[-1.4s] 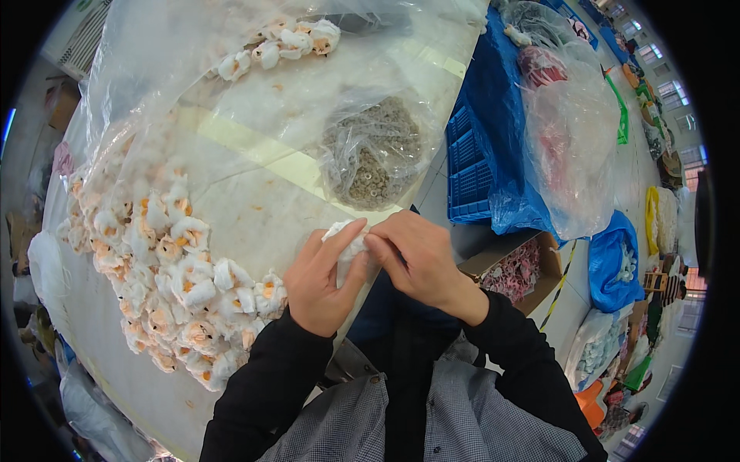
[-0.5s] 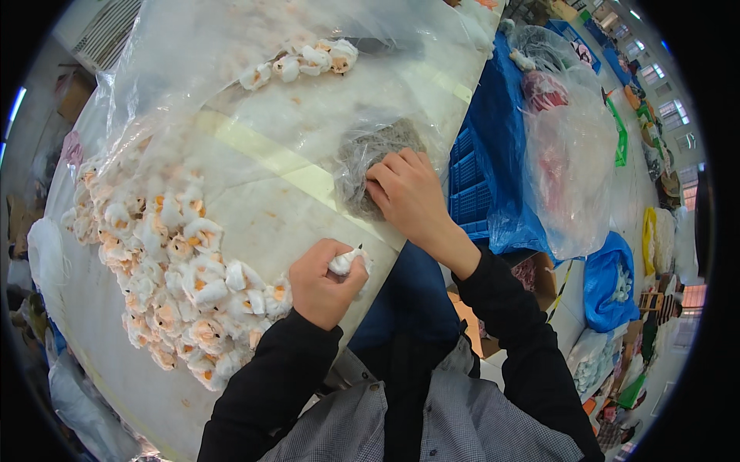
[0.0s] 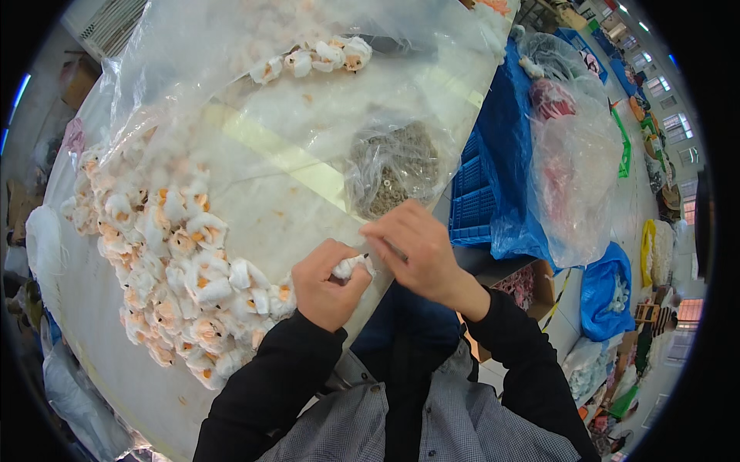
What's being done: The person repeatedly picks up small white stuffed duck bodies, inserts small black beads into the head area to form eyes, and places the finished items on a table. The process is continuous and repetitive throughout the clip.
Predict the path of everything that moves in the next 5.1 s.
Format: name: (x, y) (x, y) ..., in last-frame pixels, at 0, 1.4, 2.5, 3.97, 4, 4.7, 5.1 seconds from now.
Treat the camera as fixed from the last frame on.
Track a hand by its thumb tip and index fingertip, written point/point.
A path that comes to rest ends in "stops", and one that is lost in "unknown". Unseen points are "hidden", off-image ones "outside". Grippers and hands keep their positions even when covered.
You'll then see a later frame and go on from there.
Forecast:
small white plush duck body: (351, 268) (361, 276) (349, 243) (350, 276) (350, 276) (339, 263) (341, 265)
left hand: (359, 265)/(355, 259) (368, 274)/(367, 265) (355, 251)/(346, 235) (363, 269)/(358, 281) (362, 268)/(357, 280) (344, 257)/(347, 264) (345, 259)/(349, 267)
right hand: (374, 239)/(369, 228) (378, 269)/(386, 262) (386, 255)/(389, 241) (381, 254)/(386, 249) (383, 246)/(388, 241) (390, 193)/(391, 190) (380, 236)/(377, 227)

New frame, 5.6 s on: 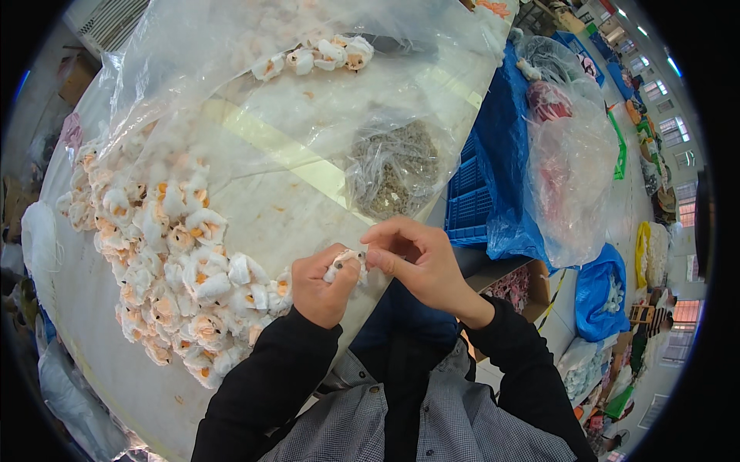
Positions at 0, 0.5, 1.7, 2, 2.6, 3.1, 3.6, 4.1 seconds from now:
small white plush duck body: (346, 266) (349, 267) (329, 192) (314, 83) stops
small white plush duck body: hidden hidden hidden (244, 252) (384, 255) (393, 246) (379, 264) (378, 289)
left hand: (352, 260)/(356, 272) (359, 265)/(358, 272) (304, 308)/(289, 283) (292, 371)/(283, 357) (367, 288)/(333, 229) (394, 259)/(383, 224) (390, 270)/(391, 243) (388, 286)/(385, 277)
right hand: (370, 256)/(366, 246) (375, 262)/(374, 255) (342, 185)/(349, 181) (232, 264)/(231, 236) (390, 242)/(384, 240) (402, 245)/(403, 233) (389, 260)/(399, 260) (381, 263)/(395, 264)

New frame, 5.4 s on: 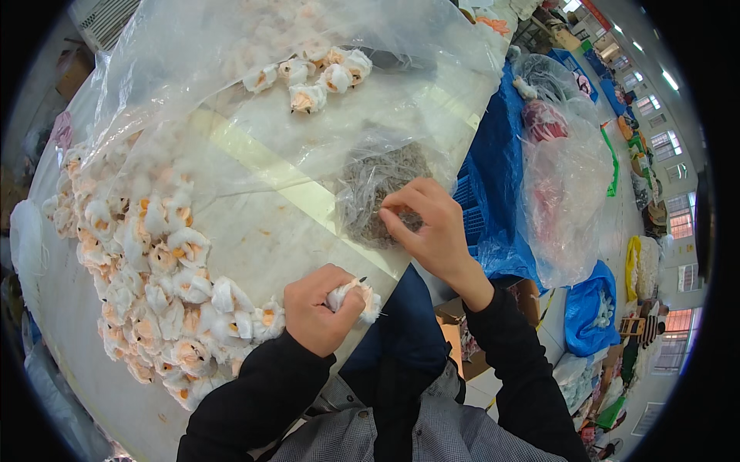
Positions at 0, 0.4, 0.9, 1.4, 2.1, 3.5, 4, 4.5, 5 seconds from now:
small white plush duck body: (354, 299) (355, 299) (356, 301) (357, 301) (355, 300) (360, 313) (359, 263) (355, 265) (360, 277)
left hand: (354, 290)/(355, 293) (355, 292)/(354, 291) (357, 292)/(356, 289) (358, 293)/(354, 292) (356, 292)/(354, 291) (367, 308)/(365, 301) (350, 284)/(352, 262) (353, 290)/(350, 271) (366, 292)/(375, 265)
right hand: (388, 213)/(391, 206) (389, 229)/(392, 221) (376, 263)/(378, 253) (386, 219)/(386, 211) (376, 277)/(376, 269) (378, 306)/(383, 299) (385, 275)/(386, 267) (370, 283)/(379, 272) (374, 289)/(376, 280)

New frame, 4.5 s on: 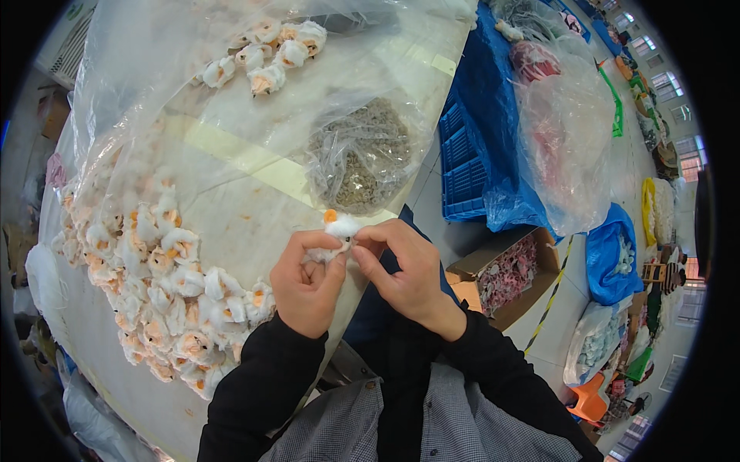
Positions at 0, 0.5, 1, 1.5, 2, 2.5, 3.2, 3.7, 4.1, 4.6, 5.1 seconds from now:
small white plush duck body: (336, 234) (344, 246) (346, 267) (328, 253) (331, 249) (330, 250) (339, 252) (341, 250) (340, 256) (315, 74) (263, 53)
left hand: (340, 260)/(333, 242) (351, 260)/(355, 232) (358, 269)/(357, 252) (335, 249)/(334, 243) (336, 246)/(333, 235) (335, 246)/(334, 235) (336, 250)/(335, 235) (337, 254)/(336, 238) (338, 253)/(338, 237) (323, 237)/(308, 212) (351, 244)/(350, 237)
right hand: (355, 251)/(362, 238) (360, 256)/(361, 247) (368, 264)/(368, 257) (358, 185)/(361, 178) (352, 225)/(350, 223) (345, 244)/(342, 236) (352, 249)/(348, 241) (351, 252)/(349, 241) (349, 250)/(351, 242) (316, 82)/(319, 79) (181, 222)/(172, 206)

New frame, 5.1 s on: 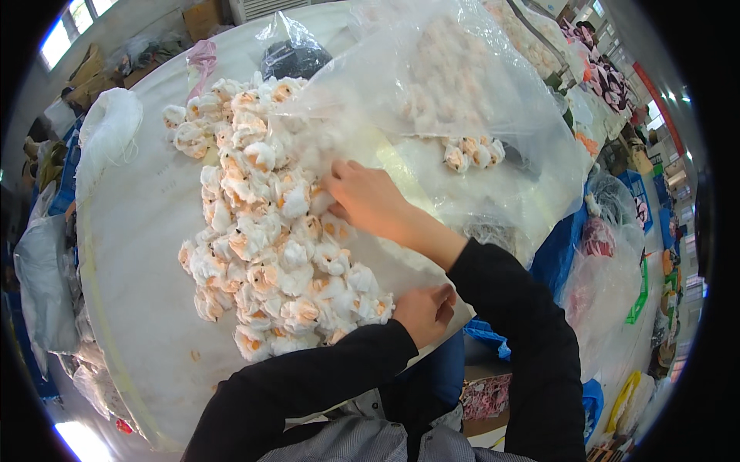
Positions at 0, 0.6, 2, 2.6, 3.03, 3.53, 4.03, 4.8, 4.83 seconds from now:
small white plush duck body: (321, 199) (414, 241) (462, 303) (462, 304) (463, 306) (450, 298) (438, 316) (438, 306) (437, 306)
left hand: (446, 306)/(448, 301) (441, 304)/(446, 293) (454, 316)/(456, 283) (449, 311)/(457, 299) (451, 313)/(453, 302) (448, 308)/(450, 296) (447, 315)/(445, 311) (442, 301)/(441, 299) (443, 302)/(441, 299)
right hand: (333, 207)/(335, 189) (435, 240)/(433, 234) (470, 300)/(468, 299) (461, 305)/(463, 304) (465, 306)/(476, 301) (454, 314)/(463, 309) (454, 314)/(459, 311) (477, 269)/(480, 266) (475, 273)/(477, 270)

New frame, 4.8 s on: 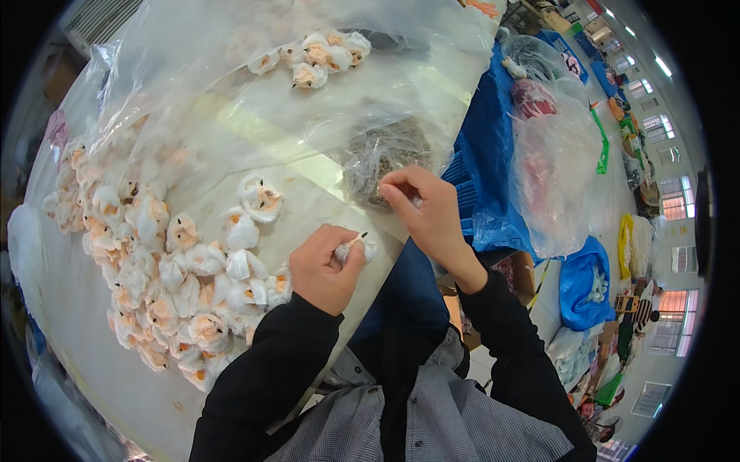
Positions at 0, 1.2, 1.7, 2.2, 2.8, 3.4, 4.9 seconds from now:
small white plush duck body: (355, 249) (355, 256) (355, 258) (357, 251) (369, 236) (359, 235) (359, 268)
left hand: (359, 243)/(357, 240) (361, 250)/(362, 241) (361, 252)/(362, 243) (362, 251)/(366, 239) (359, 256)/(349, 233) (355, 248)/(338, 210) (369, 261)/(368, 257)
right hand: (385, 193)/(386, 188) (376, 245)/(377, 239) (375, 246)/(378, 242) (375, 246)/(378, 243) (378, 232)/(380, 226) (373, 236)/(376, 233) (380, 255)/(384, 250)

